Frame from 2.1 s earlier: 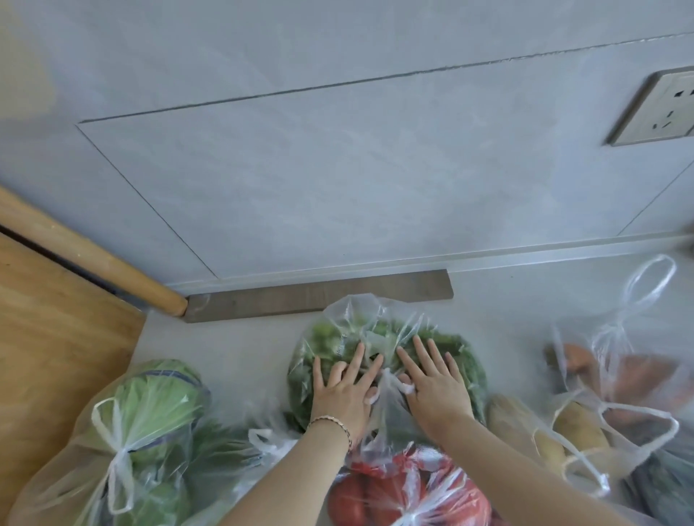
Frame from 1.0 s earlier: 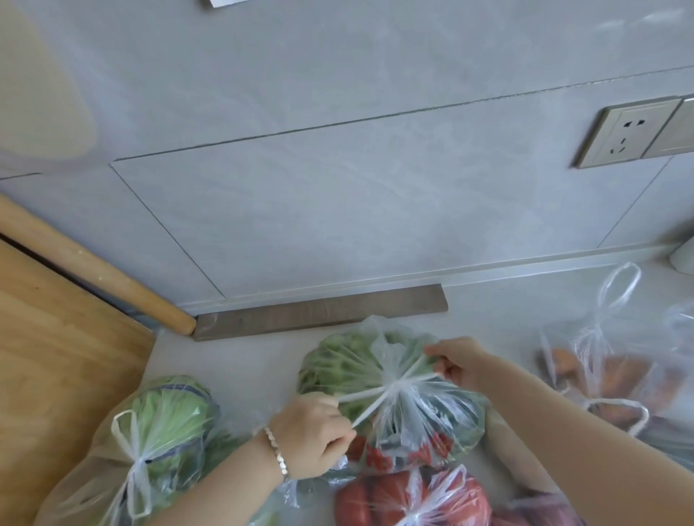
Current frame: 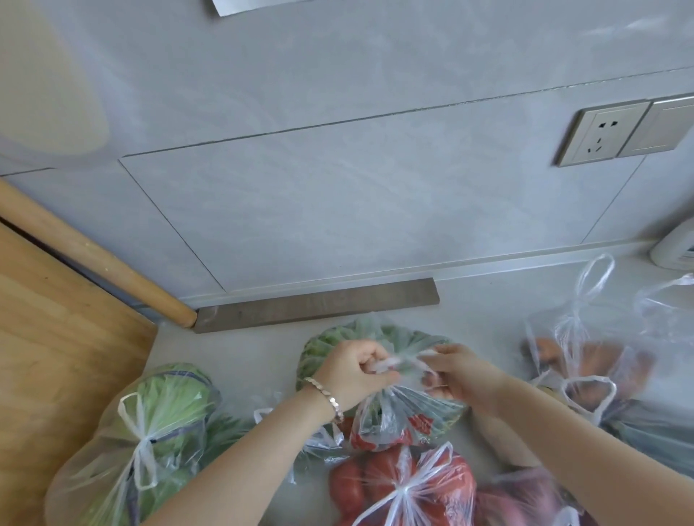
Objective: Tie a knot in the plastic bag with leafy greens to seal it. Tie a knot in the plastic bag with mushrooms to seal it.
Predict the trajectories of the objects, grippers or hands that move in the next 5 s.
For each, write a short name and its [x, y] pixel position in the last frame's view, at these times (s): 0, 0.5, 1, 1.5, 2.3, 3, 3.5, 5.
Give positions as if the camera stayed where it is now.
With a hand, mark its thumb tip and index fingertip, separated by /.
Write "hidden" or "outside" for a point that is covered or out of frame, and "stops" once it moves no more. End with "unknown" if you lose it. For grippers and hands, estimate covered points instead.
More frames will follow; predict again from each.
clear bag of leafy greens and red chilies: [382, 385] [385, 382] [381, 376] [382, 378] [373, 368] stops
clear bag of tan potato-like vegetables: [507, 439] [507, 439] [507, 439] [507, 439] [574, 454] [610, 446] [585, 474] [554, 453]
left hand: [404, 372]/[396, 370] [390, 364]/[352, 385] [366, 359]/[373, 323] [360, 349]/[375, 341] [533, 419]/[519, 427] [489, 401]/[514, 408] [556, 423]/[571, 411] [499, 405]/[512, 391]
right hand: [407, 370]/[407, 368] [412, 322]/[431, 325] [413, 321]/[419, 327] [413, 327]/[417, 329] [597, 408]/[580, 400] [626, 390]/[646, 418] [570, 463]/[548, 438] [554, 403]/[548, 397]

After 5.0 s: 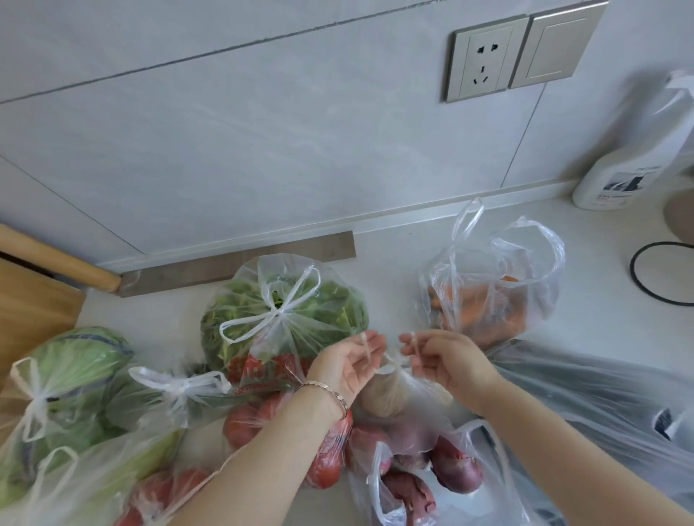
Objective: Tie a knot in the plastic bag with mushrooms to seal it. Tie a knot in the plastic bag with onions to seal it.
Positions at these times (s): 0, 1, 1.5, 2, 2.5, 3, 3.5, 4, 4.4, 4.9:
clear bag of red onions: [421, 469] [421, 469] [421, 469] [415, 473] [422, 493] [420, 483] [418, 469] [415, 469] [420, 478] [418, 503]
left hand: [367, 352]/[378, 338] [377, 396]/[362, 415] [364, 371]/[368, 369] [386, 419]/[393, 453] [437, 478]/[430, 394] [385, 453]/[363, 495] outside [410, 519]/[405, 451] [389, 451]/[374, 465] [413, 471]/[430, 426]
right hand: [416, 348]/[403, 343] [424, 367]/[420, 343] [430, 347]/[426, 338] [475, 419]/[477, 452] [399, 496]/[401, 501] [461, 451]/[466, 457] [441, 413]/[462, 425] [441, 491]/[457, 494] [443, 439]/[464, 454] [407, 481]/[386, 459]

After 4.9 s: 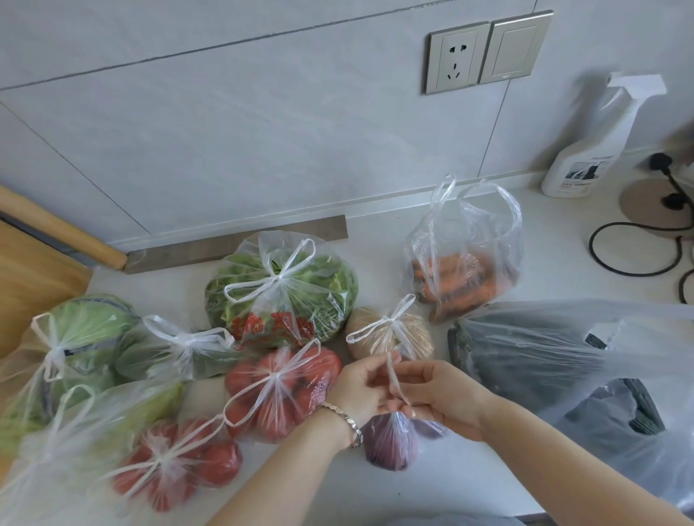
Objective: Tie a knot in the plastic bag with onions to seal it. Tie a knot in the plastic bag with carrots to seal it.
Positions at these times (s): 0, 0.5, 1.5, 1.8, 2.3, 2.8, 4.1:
clear bag of red onions: [397, 427] [399, 419] [412, 414] [397, 390] stops
clear bag of carrots: [462, 267] [462, 267] [462, 267] [462, 267] [464, 270] [422, 259] [413, 288]
left hand: [393, 397]/[407, 360] [378, 398]/[367, 412] [396, 393]/[381, 410] [427, 260]/[433, 257] [431, 200]/[438, 209] [353, 179]/[326, 192] [394, 249]/[375, 263]
right hand: [386, 395]/[369, 381] [424, 412]/[421, 401] [440, 355]/[435, 356] [478, 220]/[482, 204] [494, 209]/[519, 209] [496, 188]/[515, 193] [443, 256]/[453, 258]

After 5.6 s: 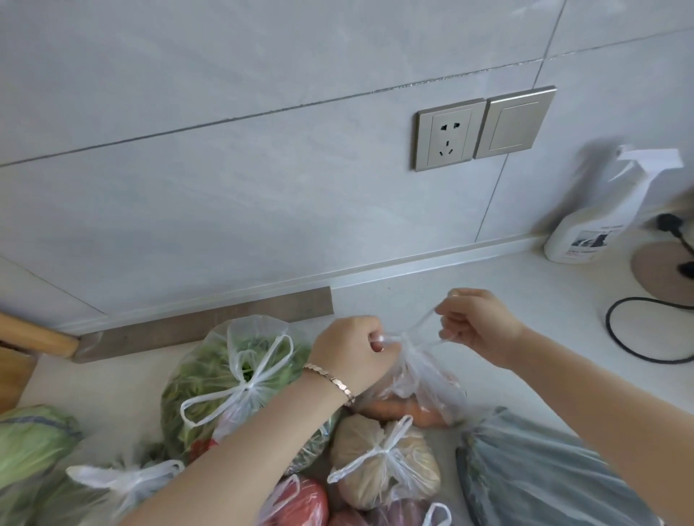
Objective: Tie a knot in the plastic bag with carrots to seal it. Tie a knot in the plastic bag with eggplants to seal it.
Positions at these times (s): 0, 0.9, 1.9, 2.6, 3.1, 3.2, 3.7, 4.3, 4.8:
clear bag of carrots: [412, 388] [428, 401] [427, 398] [409, 377] [418, 398] [487, 422] stops
large clear bag of long dark vegetables: [542, 477] [542, 477] [542, 477] [542, 477] [542, 477] [542, 477] outside [560, 515] [578, 509]
left hand: [397, 335]/[369, 350] [384, 342]/[394, 307] [417, 388]/[387, 404] [387, 381]/[391, 336] [394, 344]/[398, 342] [415, 348]/[423, 352] outside [556, 412]/[588, 450] [668, 418]/outside
right hand: [435, 313]/[465, 306] [423, 342]/[405, 338] [421, 338]/[435, 349] [416, 400]/[430, 358] [434, 358]/[442, 336] [448, 362]/[452, 345] outside outside outside

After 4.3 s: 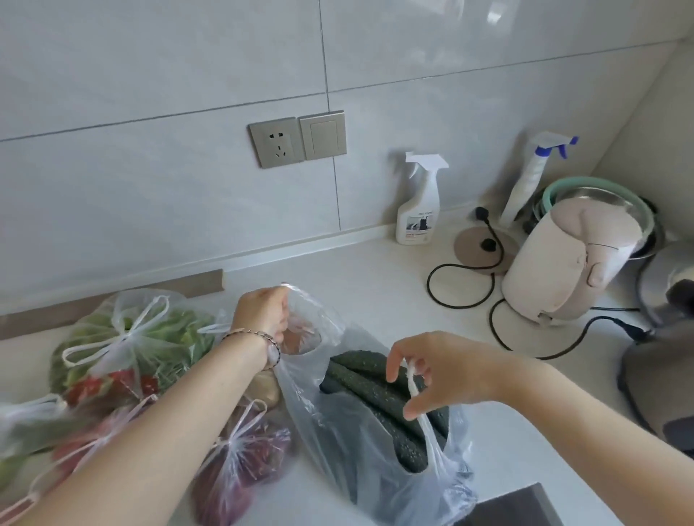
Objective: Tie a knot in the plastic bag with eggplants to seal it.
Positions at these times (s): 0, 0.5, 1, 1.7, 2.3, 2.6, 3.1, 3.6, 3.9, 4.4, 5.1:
large clear bag of long dark vegetables: [380, 423] [386, 411] [374, 398] [380, 401] [381, 402] [384, 401] [382, 402] [378, 409] [378, 408] [384, 401] [386, 405]
left hand: [286, 296]/[279, 304] [313, 278]/[297, 288] [309, 324]/[330, 289] [384, 331]/[380, 328] [361, 328]/[350, 349] [345, 357]/[336, 369] [327, 339]/[321, 353] [368, 345]/[378, 311] [387, 350]/[391, 341] [358, 375]/[338, 391] [371, 424]/[357, 354]
right hand: [400, 404]/[381, 380] [422, 271]/[447, 270] [385, 309]/[393, 304] [372, 314]/[374, 294] [414, 311]/[424, 314] [406, 318]/[424, 309] [415, 311]/[421, 309] [358, 347]/[347, 335] [375, 355]/[373, 355] [411, 329]/[419, 332] [386, 389]/[405, 385]

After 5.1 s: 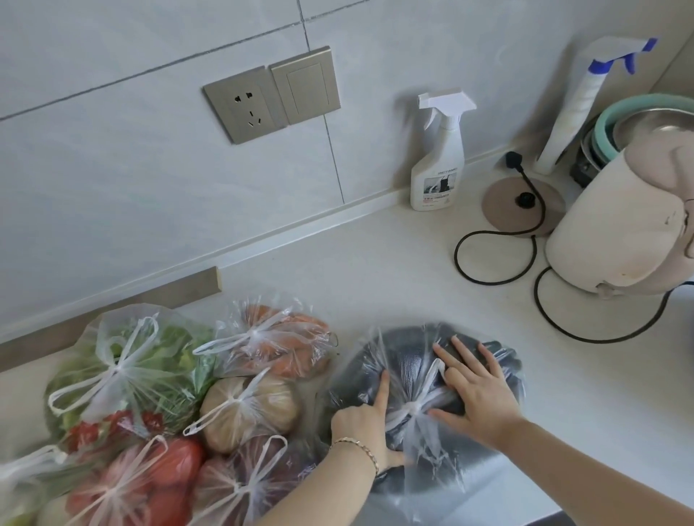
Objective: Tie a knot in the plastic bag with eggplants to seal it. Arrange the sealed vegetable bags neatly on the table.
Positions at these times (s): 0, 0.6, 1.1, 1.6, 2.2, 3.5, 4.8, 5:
small clear bag of dark green vegetables: [30, 475] [30, 475] [30, 475] [30, 475] outside outside outside outside
left hand: [411, 447]/[384, 363] [367, 382]/[361, 364] [154, 437]/[167, 446] outside outside outside outside outside
right hand: [423, 405]/[443, 391] [429, 342]/[437, 337] [203, 417]/[212, 412] outside outside/[13, 467] outside outside outside

